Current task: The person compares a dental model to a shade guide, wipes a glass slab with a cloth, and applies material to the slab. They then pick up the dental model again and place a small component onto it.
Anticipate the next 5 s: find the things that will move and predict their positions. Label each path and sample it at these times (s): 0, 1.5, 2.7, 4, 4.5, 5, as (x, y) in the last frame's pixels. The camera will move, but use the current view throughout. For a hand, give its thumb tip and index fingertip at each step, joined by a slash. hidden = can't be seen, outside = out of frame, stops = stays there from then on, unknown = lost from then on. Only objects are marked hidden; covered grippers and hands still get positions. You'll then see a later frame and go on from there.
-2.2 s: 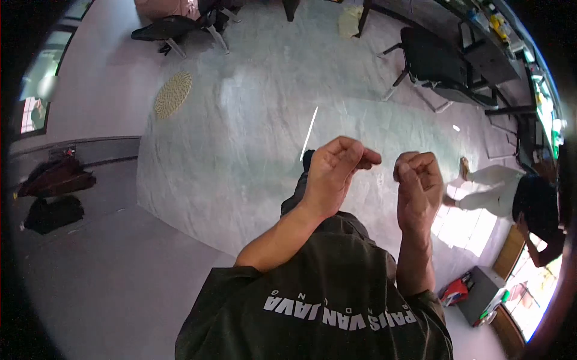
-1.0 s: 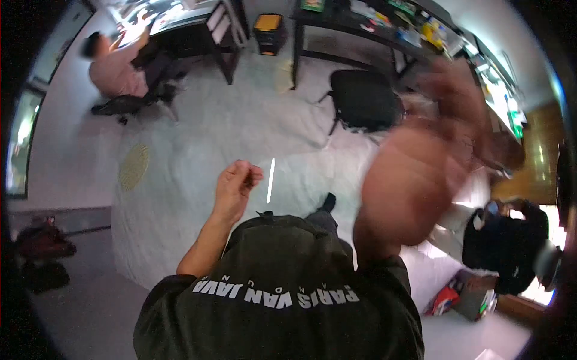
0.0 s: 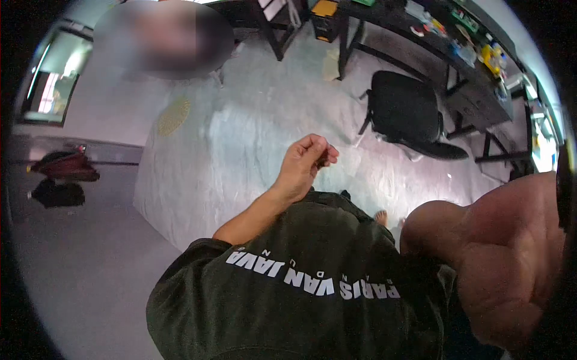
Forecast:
left hand: (321, 142)/(326, 149) (298, 132)/(308, 135) (299, 131)/(310, 134) (224, 121)/(234, 124) (257, 113)/(266, 117) (318, 123)/(322, 132)
right hand: (504, 218)/(538, 209) (319, 142)/(313, 143) (315, 143)/(311, 145) unknown

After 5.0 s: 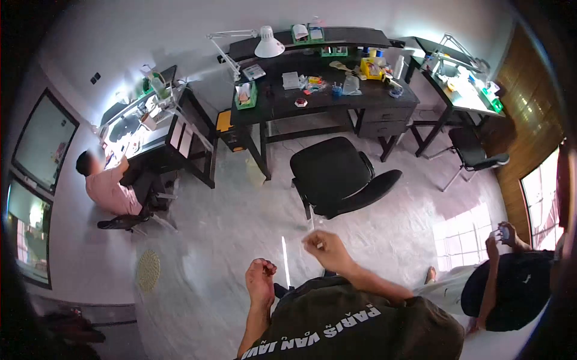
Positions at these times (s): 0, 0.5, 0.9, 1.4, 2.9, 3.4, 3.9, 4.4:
small thin metal pin: hidden hidden (286, 222) hidden (359, 212) (406, 194) (438, 179) (451, 140)
left hand: (257, 261)/(264, 264) (300, 245)/(306, 249) (285, 223)/(293, 226) (276, 216)/(280, 226) (318, 185)/(322, 196) (404, 190)/(408, 199) (416, 164)/(420, 172) (434, 114)/(435, 123)
right hand: (305, 245)/(304, 241) (363, 200)/(362, 197) (468, 152)/(484, 138) (413, 115)/(421, 82) (361, 195)/(355, 206) (427, 192)/(422, 196) (437, 171)/(434, 174) (448, 133)/(445, 136)

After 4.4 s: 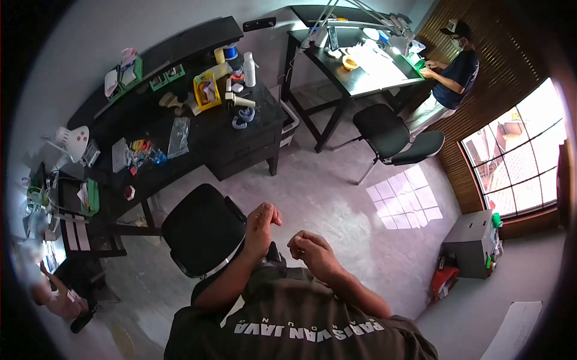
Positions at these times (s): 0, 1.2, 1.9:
small thin metal pin: (302, 251) (347, 139) hidden
left hand: (268, 203)/(273, 220) (311, 136)/(319, 142) (274, 83)/(280, 87)
right hand: (298, 236)/(291, 245) (342, 128)/(339, 134) (321, 67)/(319, 68)

